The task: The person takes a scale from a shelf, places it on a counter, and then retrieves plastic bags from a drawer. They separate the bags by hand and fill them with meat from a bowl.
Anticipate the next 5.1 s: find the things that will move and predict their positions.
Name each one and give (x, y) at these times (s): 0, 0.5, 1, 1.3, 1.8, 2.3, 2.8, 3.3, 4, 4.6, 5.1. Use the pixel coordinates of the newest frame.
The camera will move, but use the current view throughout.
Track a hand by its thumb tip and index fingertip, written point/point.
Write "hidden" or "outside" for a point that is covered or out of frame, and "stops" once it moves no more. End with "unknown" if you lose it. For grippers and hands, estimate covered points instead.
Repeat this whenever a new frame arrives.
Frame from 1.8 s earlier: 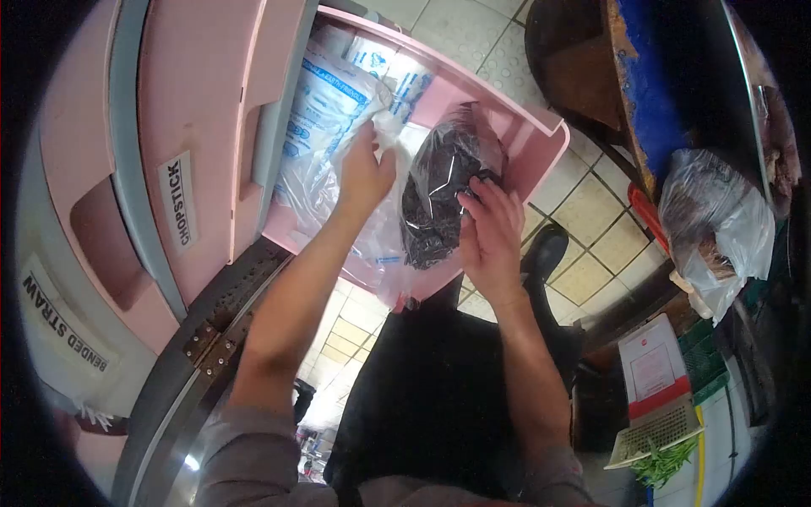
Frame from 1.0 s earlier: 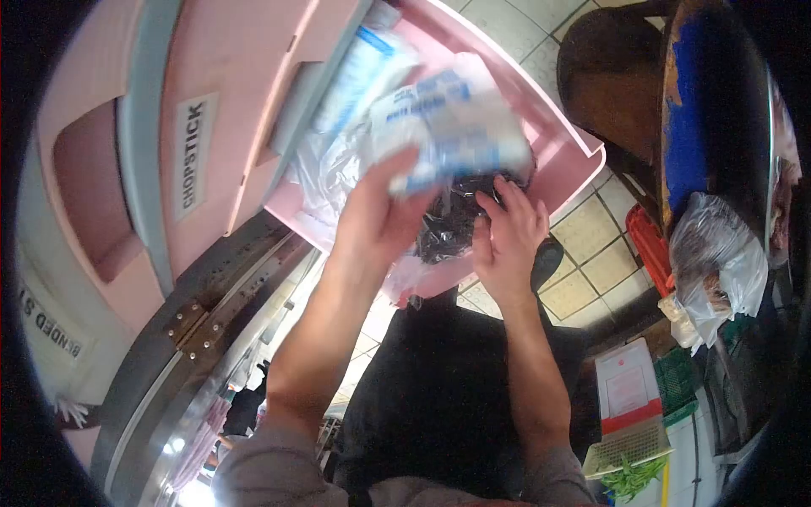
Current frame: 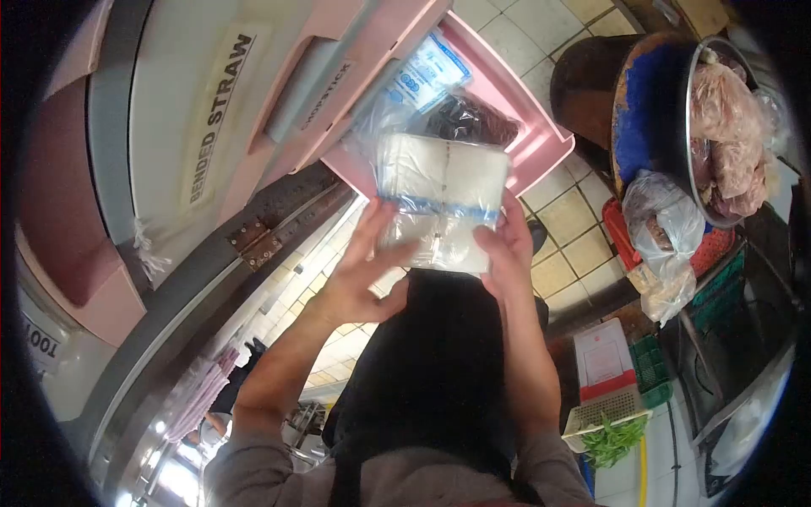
large blue-printed bundle of bag packs: (441, 203) (451, 219) (451, 196) (460, 223) (462, 237) (459, 254) (455, 266) (456, 261) (443, 260) (449, 257) (458, 267)
left hand: (402, 275)/(416, 244) (412, 199)/(406, 168) (388, 172)/(388, 166) (447, 210)/(428, 177) (424, 220)/(421, 214) (391, 225)/(395, 225) (428, 260)/(426, 247) (425, 247)/(420, 233) (428, 251)/(407, 256) (402, 244)/(396, 205) (373, 241)/(365, 230)
right hand: (474, 230)/(491, 187) (471, 255)/(496, 212) (478, 225)/(512, 185) (470, 228)/(476, 207) (472, 230)/(468, 217) (488, 245)/(472, 238) (469, 249)/(465, 236) (462, 256)/(471, 238) (438, 258)/(452, 239) (461, 248)/(473, 231) (476, 259)/(487, 242)

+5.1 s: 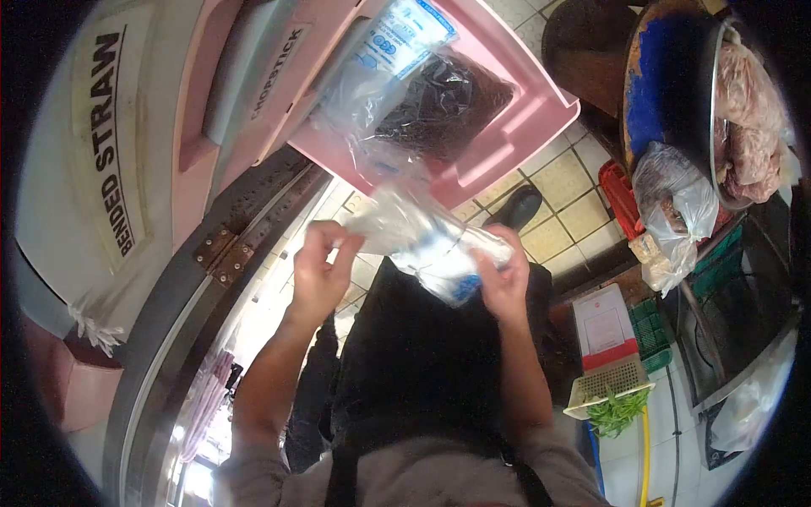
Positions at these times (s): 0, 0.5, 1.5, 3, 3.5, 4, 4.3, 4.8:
pink plastic drawer: (436, 106) (436, 106) (424, 86) hidden hidden hidden hidden hidden
large blue-printed bundle of bag packs: (456, 260) (478, 236) (390, 83) hidden hidden hidden hidden hidden
stack of white plastic bags with blue stripe: (390, 222) (289, 220) (304, 330) outside outside outside outside (257, 501)
clear plastic wrapper: (387, 219) (289, 220) (302, 330) outside outside outside outside (259, 501)
left hand: (355, 238)/(344, 226) (273, 255)/(275, 239) (288, 346)/(290, 346) unknown
right hand: (477, 251)/(487, 228) (510, 231)/(517, 215) (453, 183)/(484, 137) unknown

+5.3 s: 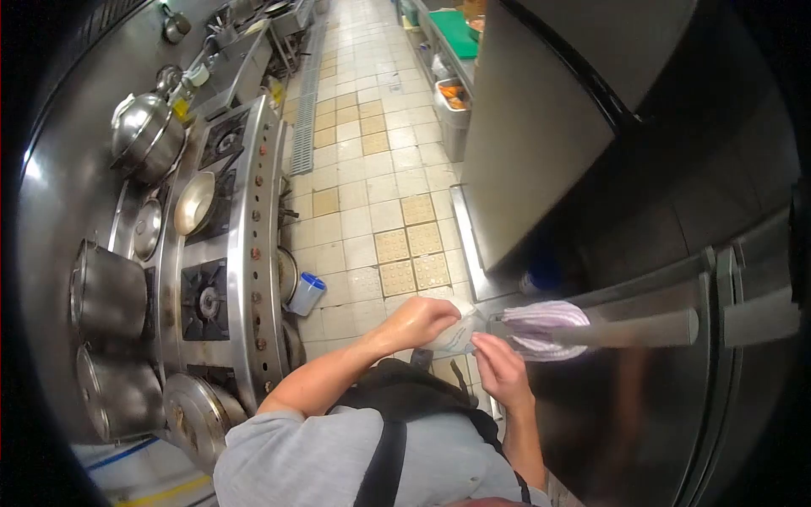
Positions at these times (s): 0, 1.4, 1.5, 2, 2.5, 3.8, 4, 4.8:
stack of white plastic bags with blue stripe: (454, 332) (378, 162) (365, 143) (383, 99) (398, 51) (434, 12) outside outside
clear plastic wrapper: (454, 332) (378, 162) (365, 145) (383, 99) (398, 50) (435, 12) outside outside
left hand: (454, 321)/(455, 317) (379, 158)/(382, 159) (372, 141)/(375, 141) (383, 90)/(386, 95) (400, 51)/(400, 55) (444, 8)/(448, 8) outside outside
right hand: (479, 352)/(475, 339) (382, 172)/(375, 162) (379, 156)/(374, 146) (384, 102)/(382, 96) (407, 47)/(401, 40) (441, 25)/(446, 26) (447, 10)/(454, 12) (452, 4)/(457, 7)

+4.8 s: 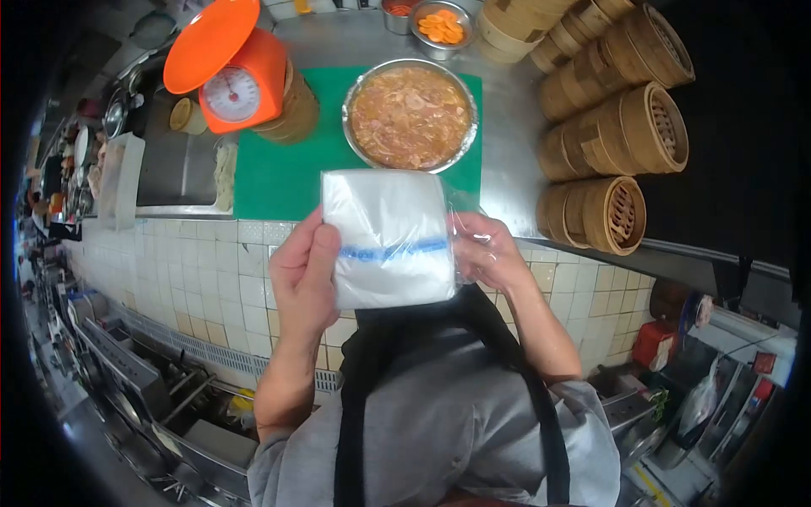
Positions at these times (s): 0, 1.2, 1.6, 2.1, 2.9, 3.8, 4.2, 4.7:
stack of white plastic bags with blue stripe: (387, 238) (433, 254) (434, 253) (432, 246) (440, 251) (421, 253) stops
clear plastic wrapper: (402, 238) (446, 260) (446, 257) (443, 249) (440, 254) (418, 256) (416, 251) (411, 249)
left hand: (329, 231)/(333, 201) (416, 271)/(416, 230) (406, 246)/(413, 213) (425, 249)/(409, 211) (451, 292)/(453, 287) (434, 299)/(439, 297) (437, 299)/(440, 296) (365, 265)/(364, 236)
right hand: (453, 243)/(442, 222) (495, 282)/(486, 253) (499, 266)/(481, 249) (478, 271)/(473, 246) (477, 277)/(470, 253) (452, 280)/(442, 254) (447, 278)/(438, 255) (451, 270)/(443, 244)

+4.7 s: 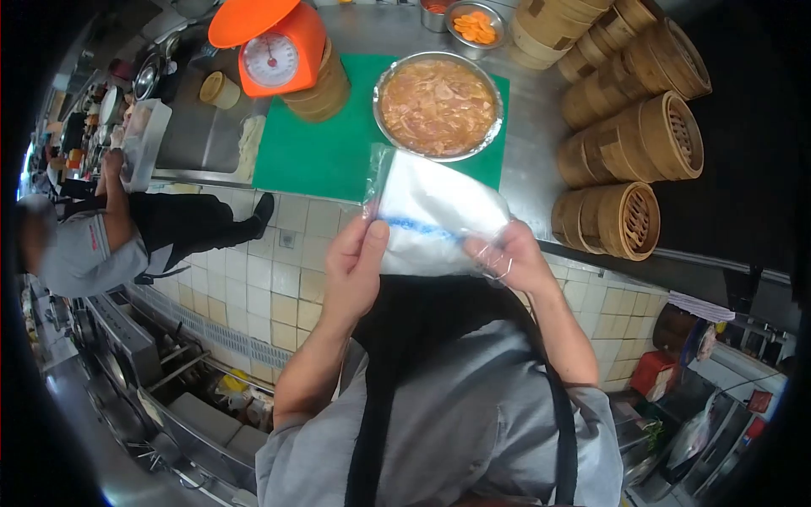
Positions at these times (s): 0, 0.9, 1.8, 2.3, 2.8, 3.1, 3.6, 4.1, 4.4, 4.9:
stack of white plastic bags with blue stripe: (438, 218) (540, 255) (523, 207) (505, 185) (532, 154) (549, 130) (597, 184) (629, 259) (668, 253) (644, 228)
clear plastic wrapper: (428, 218) (431, 239) hidden hidden hidden hidden hidden hidden hidden hidden
clear plastic container: hidden hidden hidden hidden hidden hidden hidden hidden (665, 27) (591, 90)
left hand: (381, 228)/(383, 202) (417, 239)/(413, 231) (430, 239)/(439, 260) (475, 193)/(501, 158) (531, 162)/(530, 128) (531, 142)/(537, 115) unknown
right hand: (466, 244)/(461, 218) (559, 263)/(558, 255) (538, 230)/(540, 219) (535, 226)/(539, 195) (581, 161)/(527, 157) (556, 154)/(546, 135) (604, 205)/(605, 186) (627, 271)/(638, 258) (662, 269)/(676, 249) (639, 246)/(648, 226)

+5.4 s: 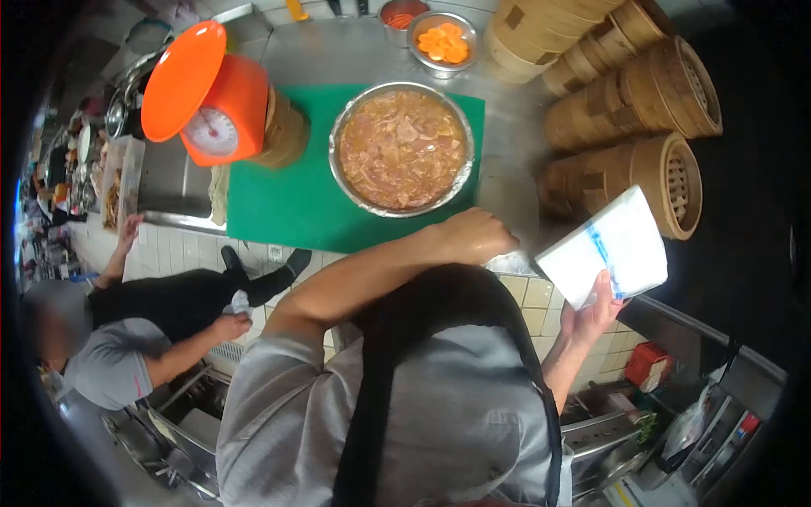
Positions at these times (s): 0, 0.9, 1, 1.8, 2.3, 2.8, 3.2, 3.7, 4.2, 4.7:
stack of white plastic bags with blue stripe: (606, 251) (549, 204) (554, 202) (542, 249) (528, 251) (512, 253) (511, 236) (513, 226) (526, 225) (492, 224)
clear plastic container: (509, 209) (514, 192) (508, 203) (507, 216) stops
left hand: (495, 250)/(500, 248) (501, 239)/(505, 217) (491, 247)/(499, 226) (468, 250)/(485, 237) (379, 207)/(382, 203) (466, 244)/(458, 200) (523, 218)/(522, 209) (514, 207)/(525, 194) (525, 211)/(535, 196) (466, 262)/(467, 254)
right hand: (606, 277)/(613, 259) (564, 234)/(568, 218) (567, 235)/(571, 219) (554, 267)/(553, 253) (539, 265)/(536, 254) (526, 267)/(522, 255) (523, 264)/(527, 239) (518, 294)/(527, 274) (509, 277)/(503, 265) (508, 281)/(501, 272)

